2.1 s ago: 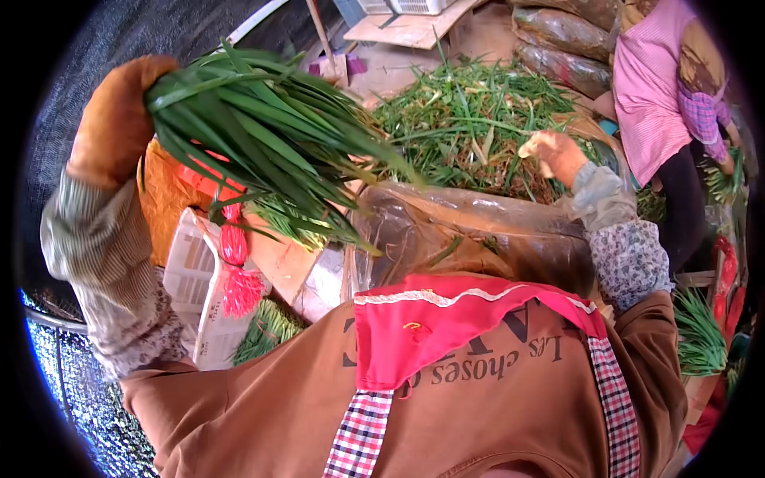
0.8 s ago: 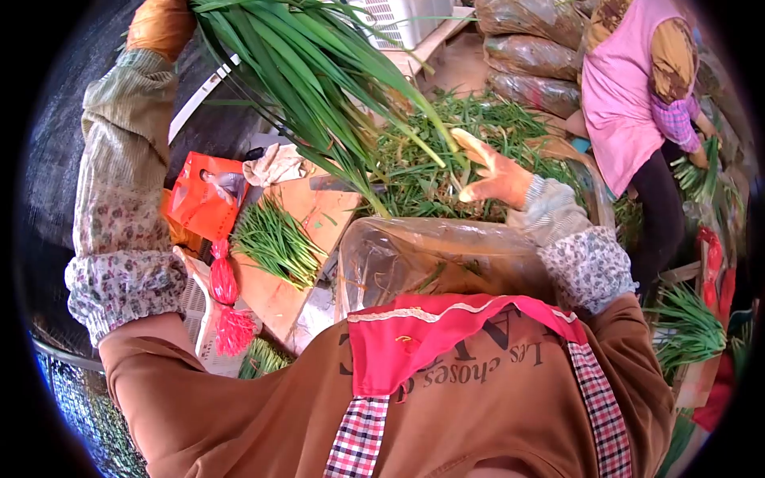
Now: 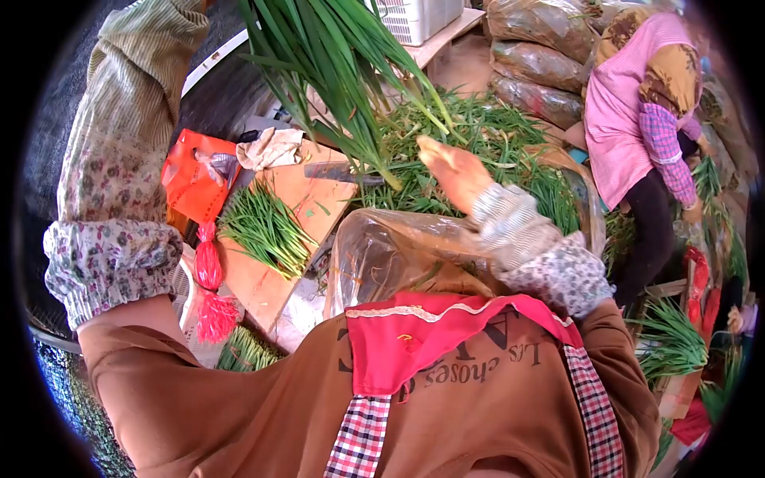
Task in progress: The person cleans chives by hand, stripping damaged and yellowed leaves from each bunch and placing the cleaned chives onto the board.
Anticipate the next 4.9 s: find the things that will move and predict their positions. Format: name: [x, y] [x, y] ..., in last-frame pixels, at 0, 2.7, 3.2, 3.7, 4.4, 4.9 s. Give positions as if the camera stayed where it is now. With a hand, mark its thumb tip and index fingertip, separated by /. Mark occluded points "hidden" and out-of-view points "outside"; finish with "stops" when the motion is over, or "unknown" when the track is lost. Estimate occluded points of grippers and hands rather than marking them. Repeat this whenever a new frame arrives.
bunch of green chives: [329, 54] hidden [359, 13] [470, 121] [386, 158] [434, 187]

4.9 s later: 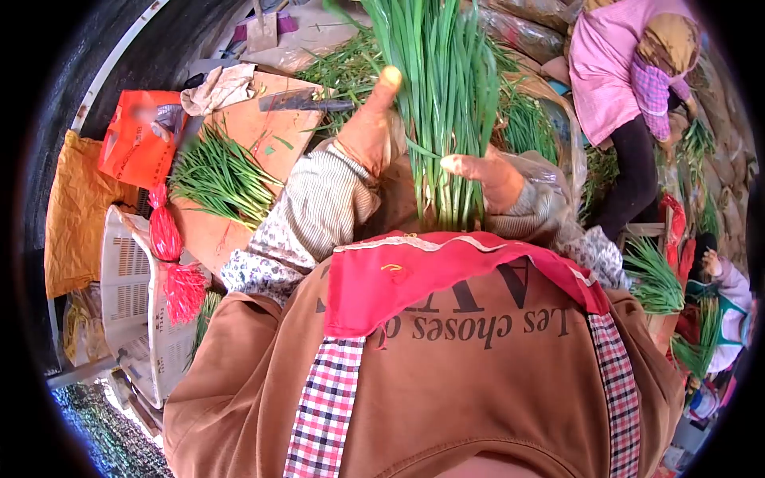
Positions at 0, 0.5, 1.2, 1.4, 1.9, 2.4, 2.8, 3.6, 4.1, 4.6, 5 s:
bunch of green chives: [440, 102] [405, 62] [360, 83] [363, 81] [374, 92] [356, 86] [359, 97] [365, 106] [360, 119] [378, 118] [385, 106]
left hand: [401, 65]/[435, 69] [385, 86]/[409, 77] [340, 59]/[376, 40] [342, 53]/[380, 41] [335, 69]/[406, 53] [313, 77]/[396, 51] [314, 80]/[383, 48] [325, 75]/[378, 57] [300, 87]/[374, 63] [321, 72]/[393, 62] [342, 57]/[396, 58]
right hand: [453, 159]/[435, 143] [448, 188]/[423, 155] [445, 148]/[442, 110] [424, 151]/[416, 132] outside [437, 81]/[426, 95] [441, 140]/[442, 144] [459, 39]/[462, 9] [435, 190]/[418, 173] [439, 201]/[421, 178] [403, 170]/[409, 98]

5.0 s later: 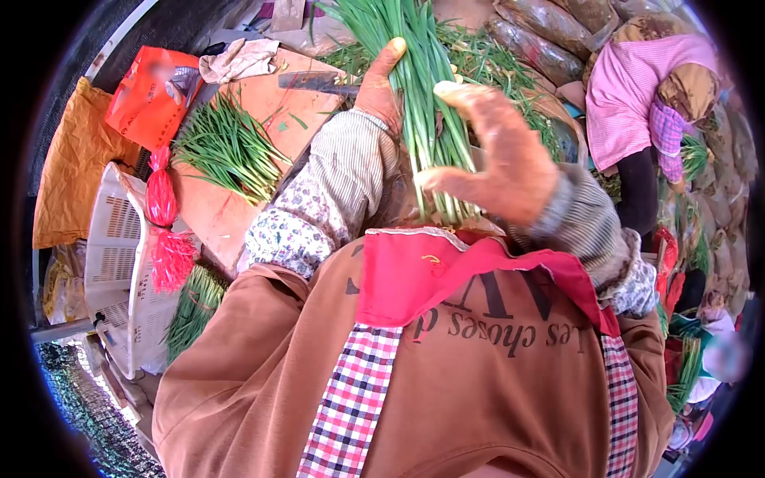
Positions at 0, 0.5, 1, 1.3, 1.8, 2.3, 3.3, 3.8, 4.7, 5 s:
bunch of green chives: [421, 96] [412, 90] [420, 87] [425, 76] [421, 80] [432, 98] [419, 83] [414, 77] [412, 100] [421, 103]
left hand: [389, 40]/[438, 53] [404, 42]/[448, 62] [396, 37]/[441, 41] [399, 34]/[453, 40] [395, 41]/[439, 47] [401, 35]/[434, 52] [405, 57]/[452, 55] [380, 52]/[450, 47] [388, 50]/[442, 51] [395, 58]/[442, 60]
right hand: [441, 156]/[456, 89] [446, 125]/[436, 98] [451, 79]/[446, 71] [460, 11]/outside [507, 28]/[515, 15] [451, 147]/[432, 115] [449, 120]/[439, 104] outside [448, 83]/[467, 66] [418, 152]/[456, 143]

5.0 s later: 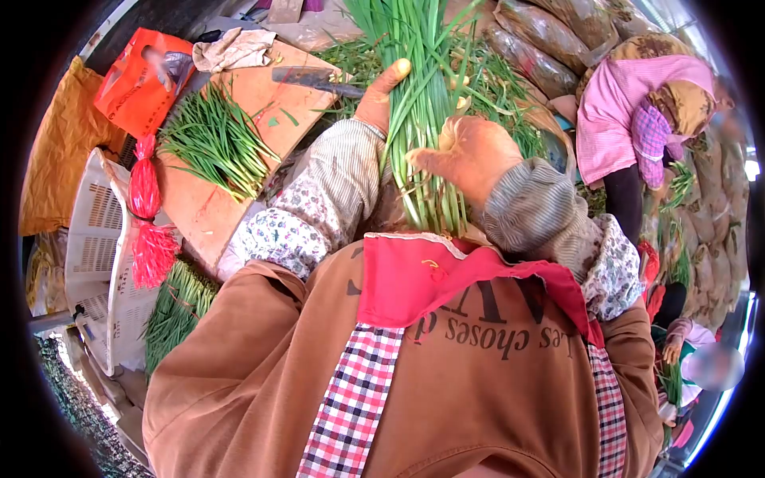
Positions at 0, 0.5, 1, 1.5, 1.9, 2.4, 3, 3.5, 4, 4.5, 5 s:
bunch of green chives: [424, 108] [427, 119] [429, 108] [423, 127] [412, 120] [400, 122] [413, 105] [427, 109] [434, 113] [426, 107] [441, 104]
left hand: [402, 60]/[447, 66] [383, 60]/[432, 62] [404, 63]/[464, 81] [431, 88]/[441, 93] [413, 86]/[425, 93] [400, 88]/[411, 89] [420, 87]/[429, 90] [415, 78]/[446, 86] [424, 69]/[456, 79] [397, 61]/[446, 75] [438, 81]/[463, 86]
right hand: [419, 158]/[455, 151] [455, 153]/[459, 166] [451, 211]/[455, 206] [476, 218]/[468, 213] [559, 218]/[549, 217] [641, 97]/[629, 79] [428, 143]/[439, 160] [466, 119]/[459, 140] [455, 159]/[466, 117] [463, 187]/[447, 169] [474, 101]/[470, 55]

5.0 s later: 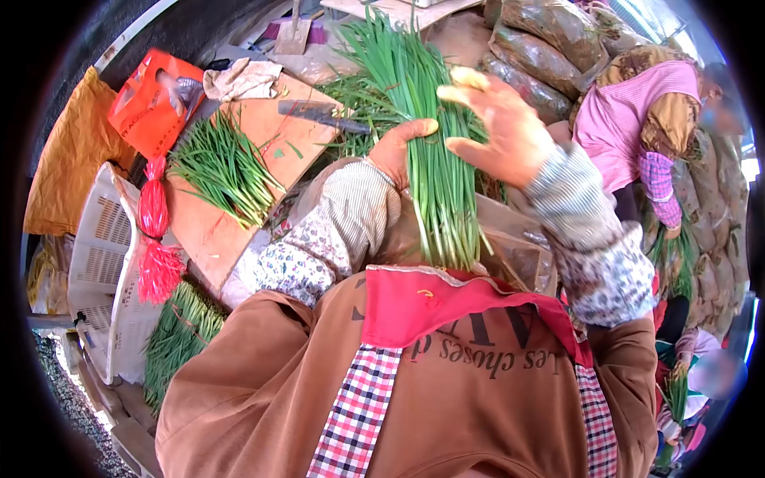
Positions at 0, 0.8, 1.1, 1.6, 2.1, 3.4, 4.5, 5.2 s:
bunch of green chives: [433, 143] [426, 141] [426, 144] [415, 132] [414, 138] [328, 43] [320, 67] [317, 52]
left hand: [429, 122]/[453, 125] [403, 108]/[446, 111] [417, 129]/[452, 122] [412, 126]/[443, 122] [415, 128]/[448, 113] [343, 24]/[346, 24] [294, 31]/[310, 21] [314, 20]/[320, 19]
right hand: [460, 141]/[456, 98] [484, 108]/[466, 106] [489, 99]/[468, 91] [431, 170]/[446, 110] [456, 160]/[448, 136] [457, 77]/[451, 49] [447, 131]/[430, 124] [438, 102]/[425, 118]

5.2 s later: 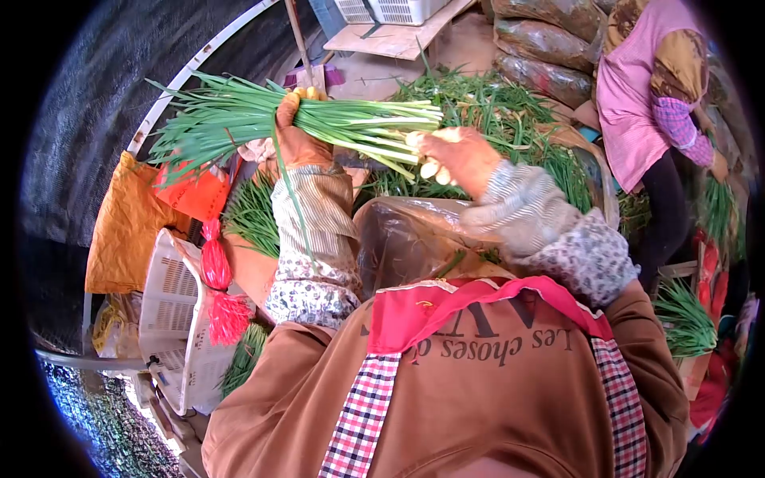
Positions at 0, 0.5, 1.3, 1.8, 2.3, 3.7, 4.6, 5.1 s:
bunch of green chives: [305, 122] [313, 121] [360, 138] [347, 137] [292, 133] [271, 146] [318, 122] [300, 105]
left hand: [291, 96]/[297, 92] [289, 98]/[295, 95] [331, 106]/[339, 104] [320, 102]/[334, 85] [262, 125]/[269, 118] [257, 128]/[267, 121] [325, 97]/[339, 108] [339, 83]/[325, 84]
right hand: [414, 140]/[414, 156] [499, 152]/[502, 129] [451, 148]/[456, 133] [451, 148]/[442, 137] [659, 50]/[649, 27] [484, 106]/[490, 90] [409, 163]/[421, 153] [418, 180]/[414, 181]

